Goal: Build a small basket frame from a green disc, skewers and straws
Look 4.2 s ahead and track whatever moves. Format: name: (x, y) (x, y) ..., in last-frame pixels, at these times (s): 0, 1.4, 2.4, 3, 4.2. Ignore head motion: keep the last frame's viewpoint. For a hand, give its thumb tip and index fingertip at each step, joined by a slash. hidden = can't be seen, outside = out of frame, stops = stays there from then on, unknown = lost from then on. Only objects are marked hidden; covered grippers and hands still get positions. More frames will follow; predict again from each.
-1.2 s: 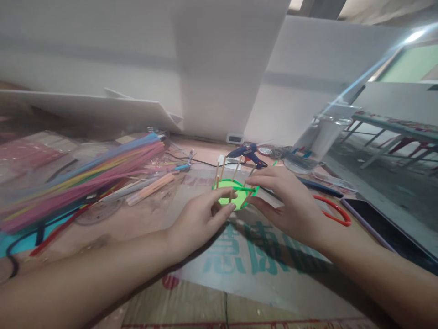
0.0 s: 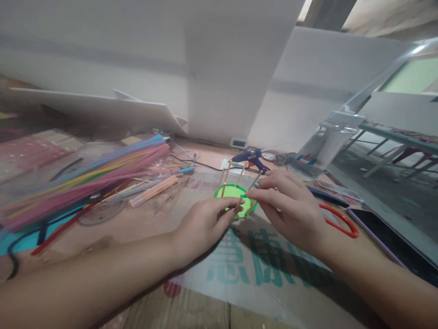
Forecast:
left hand: (236, 212)/(245, 206) (235, 211)/(244, 206) (236, 212)/(244, 211) (235, 214)/(242, 210) (234, 215)/(241, 216)
right hand: (258, 195)/(247, 196) (261, 196)/(248, 196) (255, 198)/(250, 183) (270, 194)/(266, 183) (289, 181)/(297, 199)

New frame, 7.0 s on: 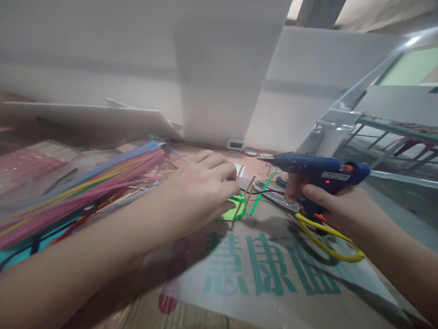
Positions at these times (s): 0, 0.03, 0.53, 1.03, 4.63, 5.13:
blue hot glue gun: (320, 174) (321, 176) (314, 191) (304, 196) hidden (295, 186)
left hand: (232, 200)/(229, 196) (232, 199)/(229, 196) (232, 191)/(226, 194) (231, 190)/(224, 193) (231, 191)/(225, 195) (233, 193)/(225, 195)
right hand: (294, 184)/(290, 189) (294, 187)/(290, 191) (291, 204)/(289, 205) (290, 206)/(285, 197) unknown

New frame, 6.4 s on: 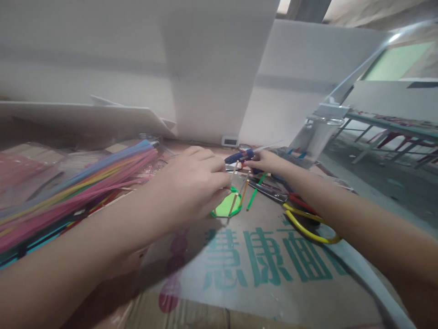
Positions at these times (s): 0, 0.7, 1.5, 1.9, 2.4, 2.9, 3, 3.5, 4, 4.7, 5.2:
blue hot glue gun: (243, 157) (243, 179) (242, 156) stops
left hand: (231, 189)/(223, 193) (229, 187)/(218, 193) (228, 186)/(221, 192) (229, 186)/(224, 191) (228, 189)/(220, 192) (229, 188)/(222, 190) (228, 188)/(222, 191) (227, 188)/(222, 191) (214, 158)/(210, 161) (211, 211)/(215, 206) (217, 213)/(220, 215)
right hand: (244, 164)/(249, 162) (258, 178)/(248, 169) (248, 166)/(247, 162) (270, 160)/(271, 158) (235, 207)/(231, 204) (231, 204)/(228, 209) (232, 204)/(228, 210) (232, 204)/(227, 209) (235, 208)/(235, 201) (240, 203)/(238, 197) (261, 192)/(254, 181)

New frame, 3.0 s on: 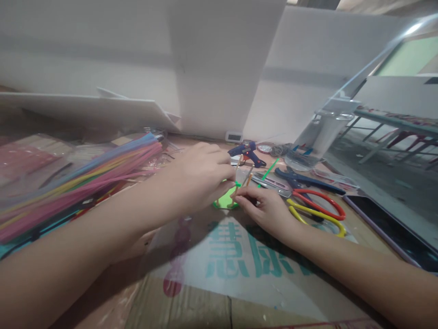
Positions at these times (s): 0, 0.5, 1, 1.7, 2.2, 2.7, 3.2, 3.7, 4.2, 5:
left hand: (232, 181)/(226, 184) (231, 181)/(226, 184) (220, 149)/(215, 153) (214, 204)/(218, 200) (220, 206)/(223, 209) (220, 206)/(221, 211) (220, 206)/(221, 212) (220, 206)/(221, 211) (220, 206)/(220, 213) (220, 208)/(222, 207)
right hand: (235, 198)/(231, 203) (235, 198)/(230, 203) (239, 201)/(238, 195) (244, 197)/(241, 191) (265, 186)/(259, 174) (258, 195)/(246, 184) (257, 195)/(243, 184) (256, 196)/(243, 186) (255, 196)/(243, 183) (250, 221)/(254, 231)

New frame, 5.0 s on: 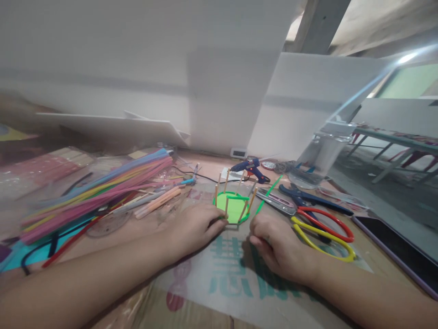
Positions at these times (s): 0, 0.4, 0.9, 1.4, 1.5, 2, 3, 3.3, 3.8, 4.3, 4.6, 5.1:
left hand: (225, 222)/(226, 222) (225, 222)/(227, 224) (225, 222)/(227, 223) (224, 221)/(226, 223) (223, 221)/(226, 223) (223, 221)/(226, 224) (220, 223)/(224, 217) (212, 203)/(223, 197) (241, 200)/(250, 192) (238, 208)/(250, 199) stops
right hand: (253, 236)/(257, 246) (260, 239)/(253, 254) (255, 240)/(241, 245) (271, 206)/(255, 197) (267, 205)/(251, 193) (259, 209)/(246, 194) (252, 217)/(251, 211) (243, 218)/(239, 214) (242, 217)/(238, 218) stops

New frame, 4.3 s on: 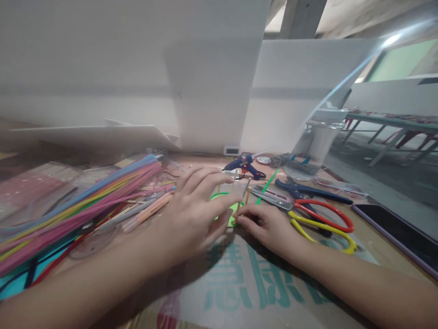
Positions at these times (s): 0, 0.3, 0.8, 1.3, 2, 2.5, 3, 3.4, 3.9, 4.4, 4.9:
left hand: (229, 211)/(241, 201) (230, 213)/(241, 204) (230, 213)/(241, 203) (228, 213)/(241, 194) (230, 214)/(242, 193) (229, 217)/(241, 202) (230, 217)/(242, 203) (230, 217)/(242, 202) (222, 205)/(234, 190) (187, 220)/(195, 229) (197, 218)/(201, 226)
right hand: (237, 217)/(234, 223) (237, 217)/(233, 223) (237, 218)/(233, 223) (237, 218)/(233, 223) (236, 218)/(234, 224) (237, 218)/(233, 223) (237, 218)/(233, 224) (237, 218)/(234, 224) (237, 218)/(233, 209) (250, 212)/(247, 209) (250, 215)/(270, 232)

